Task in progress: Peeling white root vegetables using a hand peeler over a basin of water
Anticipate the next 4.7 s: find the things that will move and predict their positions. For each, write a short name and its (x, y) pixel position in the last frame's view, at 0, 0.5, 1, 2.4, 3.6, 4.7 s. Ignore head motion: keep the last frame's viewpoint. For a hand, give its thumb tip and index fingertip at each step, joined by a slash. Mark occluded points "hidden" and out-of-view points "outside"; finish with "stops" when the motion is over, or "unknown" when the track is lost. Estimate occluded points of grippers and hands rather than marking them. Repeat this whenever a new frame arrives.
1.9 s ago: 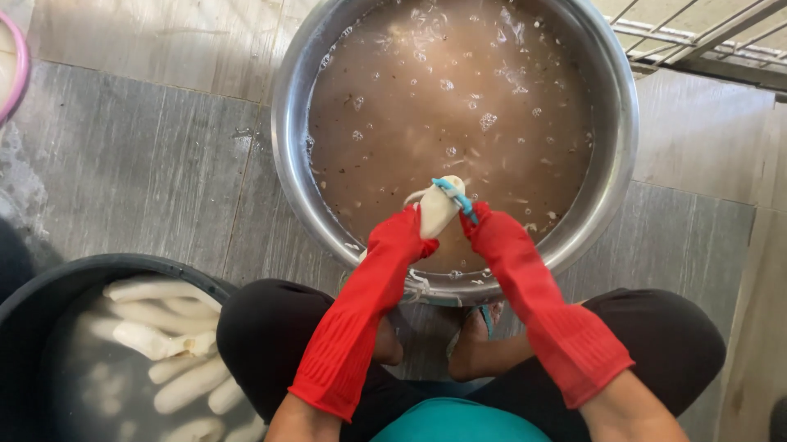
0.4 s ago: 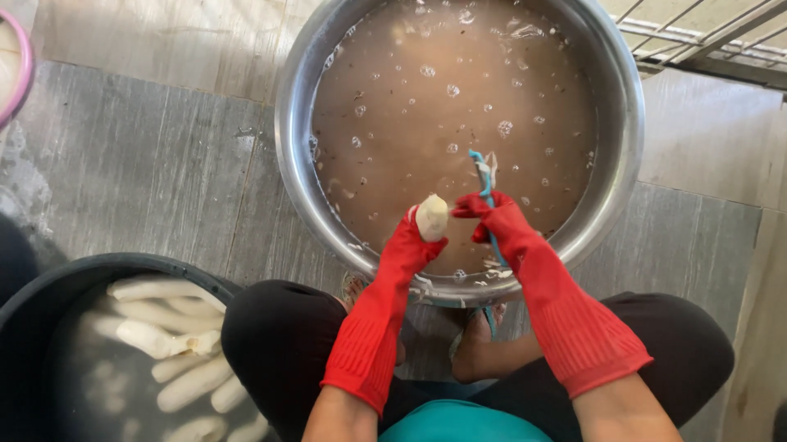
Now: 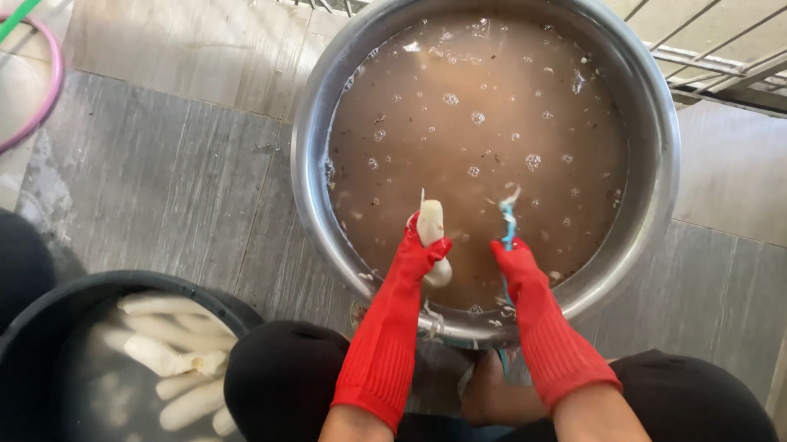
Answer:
blue hand peeler: (508, 238) (473, 238) (490, 239) (500, 219) (499, 224) (461, 273)
curved white root vegetable: (433, 242) (446, 240) (446, 245) (442, 263) (449, 294) (446, 325)
left hand: (448, 241)/(423, 211) (462, 250)/(464, 243) (457, 262)/(453, 233) (464, 231)/(444, 208) (472, 255)/(478, 275) (462, 281)/(458, 284)
right hand: (493, 240)/(501, 245) (467, 251)/(465, 251) (481, 259)/(480, 260) (489, 227)/(491, 231) (476, 230)/(476, 222) (463, 278)/(472, 277)

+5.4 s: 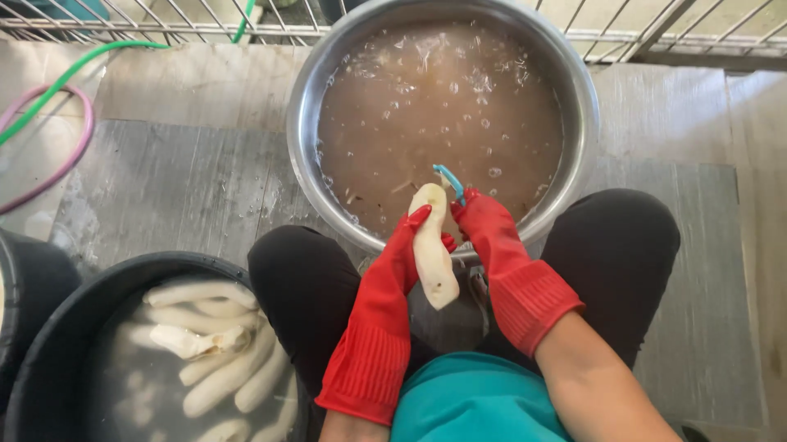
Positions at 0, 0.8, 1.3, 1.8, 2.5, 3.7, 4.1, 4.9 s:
blue hand peeler: (459, 194) (460, 200) (467, 180) (474, 190) (451, 191) (472, 167) (458, 169) (453, 175)
curved white root vegetable: (430, 246) (429, 242) (417, 225) (422, 215) (429, 209) (425, 211) (425, 211) (421, 216)
left hand: (427, 210)/(425, 215) (433, 205)/(420, 198) (428, 185)/(417, 184) (431, 178)/(435, 186) (429, 168)/(418, 171) (423, 169)/(413, 177) (423, 171)/(407, 176) (415, 175)/(403, 182)
right hand: (453, 205)/(463, 209) (454, 209)/(460, 215) (467, 189)/(471, 183) (476, 195)/(483, 193) (458, 210)/(458, 210) (464, 183)/(470, 180) (456, 172)/(460, 190) (449, 183)/(451, 199)

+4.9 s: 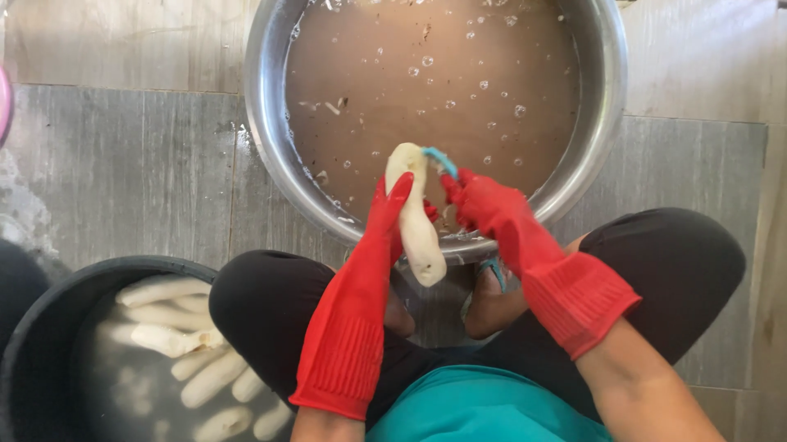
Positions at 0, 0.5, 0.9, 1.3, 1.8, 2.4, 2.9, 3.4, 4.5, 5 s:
blue hand peeler: (451, 171) (447, 180) (485, 158) (481, 125) (454, 148) (471, 155) (468, 159) (468, 174) (490, 102) (451, 177)
curved white root vegetable: (414, 215) (421, 206) (369, 173) (379, 167) (369, 155) (369, 162) (378, 165) (376, 153) (440, 171) (429, 173)
left hand: (406, 171)/(392, 170) (425, 162)/(417, 177) (384, 156)/(345, 168) (377, 149)/(350, 161) (344, 137)/(348, 146) (339, 150)/(358, 150) (345, 157)/(363, 159) (372, 138)/(359, 135) (442, 205)/(432, 194) (433, 197)/(419, 189)
right hand: (446, 182)/(449, 199) (445, 194)/(445, 198) (469, 162)/(472, 169) (471, 127)/(464, 136) (442, 149)/(437, 167) (459, 157)/(453, 175) (459, 164)/(456, 176) (450, 144)/(443, 147) (466, 103)/(467, 113) (455, 186)/(459, 193)

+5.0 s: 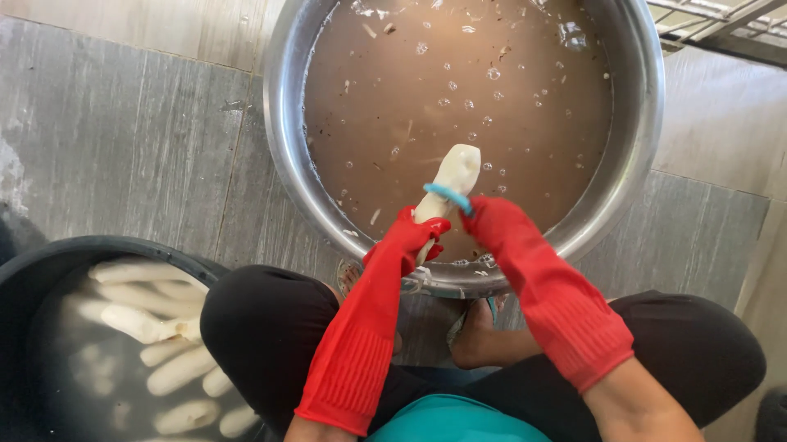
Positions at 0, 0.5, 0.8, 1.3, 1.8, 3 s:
blue hand peeler: (464, 205) (495, 169) (500, 188) (529, 173) (512, 175) (477, 198)
curved white root vegetable: (443, 199) (439, 202) (413, 195) (473, 176) (419, 157) (395, 167)
left hand: (444, 226)/(429, 212) (444, 231)/(423, 217) (419, 225)/(394, 205) (450, 217)/(434, 183) (429, 195)/(410, 181) (426, 161)/(386, 157)
right hand: (467, 215)/(468, 222) (490, 196)/(498, 199) (483, 205)/(501, 196) (512, 150)/(498, 145) (499, 168)/(504, 175) (454, 180)/(450, 169)

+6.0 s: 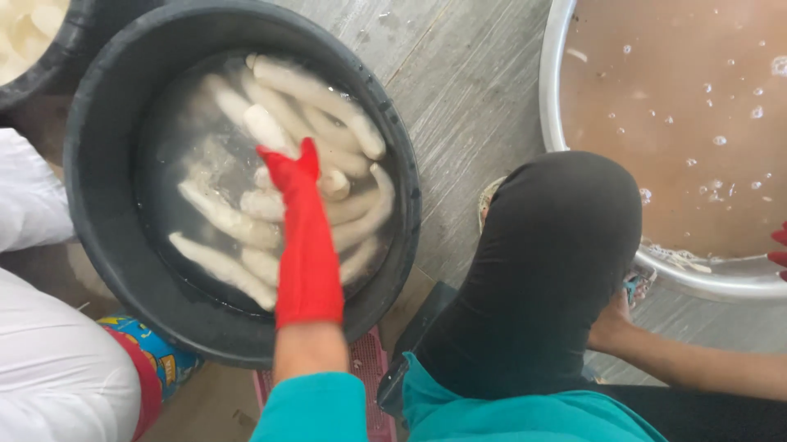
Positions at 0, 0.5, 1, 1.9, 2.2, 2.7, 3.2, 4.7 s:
white root vegetable with brown notch: (295, 152) (329, 179) outside outside outside outside outside outside
left hand: (305, 143)/(248, 142) (345, 174)/(325, 178) outside outside outside outside outside outside/(714, 12)

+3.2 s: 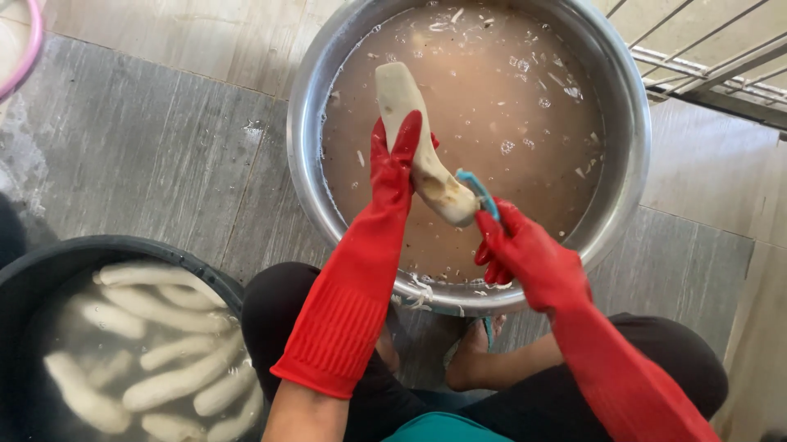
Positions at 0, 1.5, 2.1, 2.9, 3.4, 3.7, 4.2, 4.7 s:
blue hand peeler: (487, 204) (471, 200) (453, 204) (484, 188) (455, 193) (463, 184) (444, 163) (492, 179)
white root vegetable with brown notch: (418, 150) (410, 150) (412, 152) (434, 148) (420, 146) (408, 142) (392, 124) (357, 164)
left hand: (411, 116)/(396, 110) (394, 145)/(373, 146) (395, 140)/(370, 142) (419, 127)/(422, 116) (391, 135)/(385, 143) (393, 127)/(379, 134) (396, 74)/(362, 88) (363, 145)/(320, 149)
right hand: (473, 213)/(478, 208) (474, 219)/(472, 181) (432, 207)/(436, 218) (498, 206)/(494, 190) (440, 206)/(465, 178) (474, 208)/(475, 178) (438, 168)/(455, 149) (485, 190)/(493, 180)

